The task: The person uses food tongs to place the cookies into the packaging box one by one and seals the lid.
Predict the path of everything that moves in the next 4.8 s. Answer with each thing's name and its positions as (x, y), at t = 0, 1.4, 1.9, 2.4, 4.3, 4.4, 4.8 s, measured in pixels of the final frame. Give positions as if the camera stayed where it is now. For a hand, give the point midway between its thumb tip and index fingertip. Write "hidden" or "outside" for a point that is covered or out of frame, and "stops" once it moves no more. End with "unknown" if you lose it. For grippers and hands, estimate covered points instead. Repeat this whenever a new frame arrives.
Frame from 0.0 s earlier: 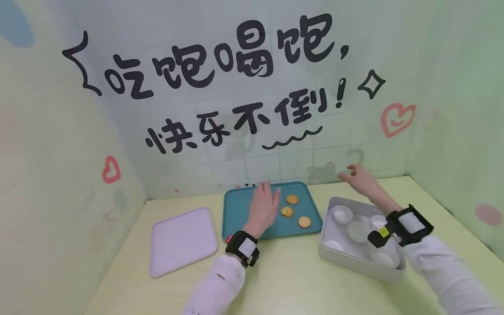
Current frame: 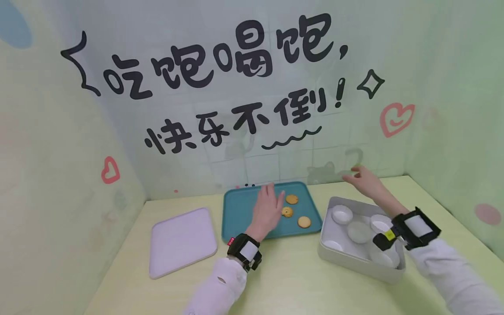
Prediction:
square tin box with paper liners: (361, 238) (364, 243) (368, 257) (361, 268) (292, 270) stops
left hand: (274, 187) (320, 221) (321, 231) (313, 238) (250, 250) stops
right hand: (341, 171) (391, 232) unknown

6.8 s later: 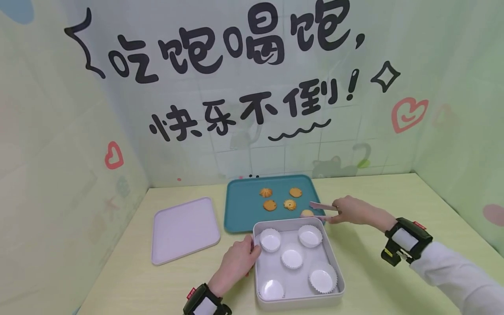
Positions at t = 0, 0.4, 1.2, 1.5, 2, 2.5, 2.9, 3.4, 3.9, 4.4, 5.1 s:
pink food tongs: (331, 214) (329, 214) (326, 200) (311, 212) (297, 234) (295, 236) (295, 234) (313, 201) (311, 202) (310, 203) (321, 195)
pale round cookie: (307, 214) (307, 213) (302, 199) (285, 211) (271, 235) (271, 238) (270, 243) stops
flower cookie with dark dot: (290, 205) (290, 205) (290, 205) (290, 205) (290, 205) (290, 205) (290, 205) (290, 205) (290, 205) (289, 203) (297, 194)
right hand: (326, 217) (326, 218) (325, 207) (313, 219) (300, 237) (296, 238) (298, 234) (312, 207) (310, 205) (308, 205) (321, 203)

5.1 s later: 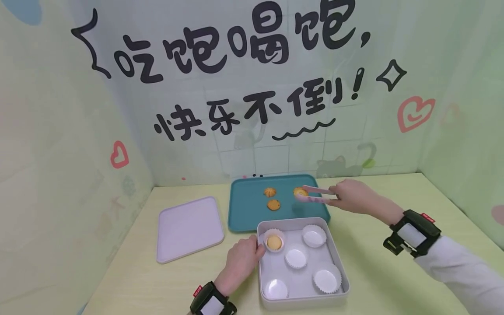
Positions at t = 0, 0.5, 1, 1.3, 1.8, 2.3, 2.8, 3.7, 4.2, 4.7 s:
pink food tongs: (325, 195) (341, 229) (331, 233) (331, 230) (324, 195) (318, 190) (315, 189) (319, 187) (326, 212) (329, 252)
flower cookie with dark dot: (301, 193) (316, 228) (310, 234) (309, 239) stops
golden round cookie: (298, 191) (298, 191) (298, 191) (298, 191) (298, 191) (298, 191) (298, 191) (300, 186) (297, 207) (296, 252)
right hand: (326, 202) (341, 233) (332, 236) (329, 232) (321, 201) (315, 195) (311, 194) (317, 194) (326, 217) (325, 251)

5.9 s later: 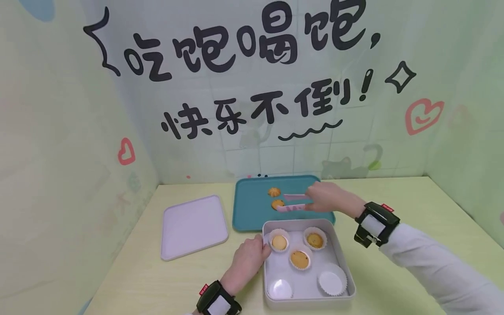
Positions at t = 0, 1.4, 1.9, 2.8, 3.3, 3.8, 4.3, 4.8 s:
pink food tongs: (303, 202) (299, 199) (312, 217) (311, 274) (312, 257) (305, 193) (296, 190) (289, 190)
brown speckled cookie: (278, 205) (278, 201) (283, 219) (280, 285) (281, 289) stops
right hand: (304, 204) (298, 201) (314, 221) (305, 271) (308, 253) (305, 198) (294, 192) (285, 192)

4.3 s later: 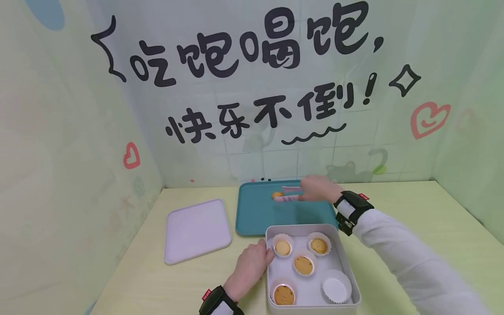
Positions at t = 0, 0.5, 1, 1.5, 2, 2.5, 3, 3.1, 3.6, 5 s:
pink food tongs: (299, 193) (292, 193) (292, 192) (292, 193) (292, 193) (299, 193) (327, 209) (337, 219) (374, 264) (371, 206)
ridged swirl cookie: (277, 195) (277, 195) (277, 194) (277, 194) (277, 194) (281, 193) (299, 207) (306, 218) (335, 266) (331, 291)
right hand: (297, 196) (288, 196) (290, 195) (290, 195) (292, 195) (297, 197) (328, 215) (335, 223) (367, 266) (354, 204)

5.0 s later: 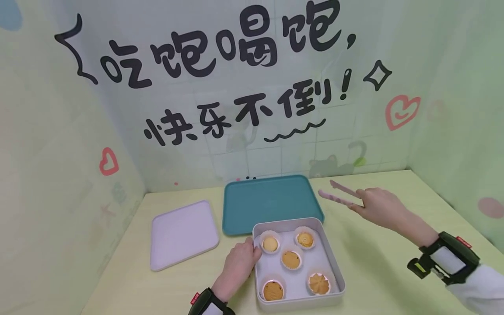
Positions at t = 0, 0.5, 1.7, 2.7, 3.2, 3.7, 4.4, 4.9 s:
pink food tongs: (350, 198) (345, 197) (345, 207) stops
lavender square lid: (184, 234) (184, 234) (184, 234) (184, 234) (184, 233) (183, 226) (227, 196) (284, 207)
left hand: (251, 247) (252, 248) (251, 248) (176, 240) (153, 262) (152, 253) (193, 219) (243, 224)
right hand: (335, 197) (332, 189) (321, 216) (319, 243) (319, 243) (319, 243) (320, 242) (319, 229)

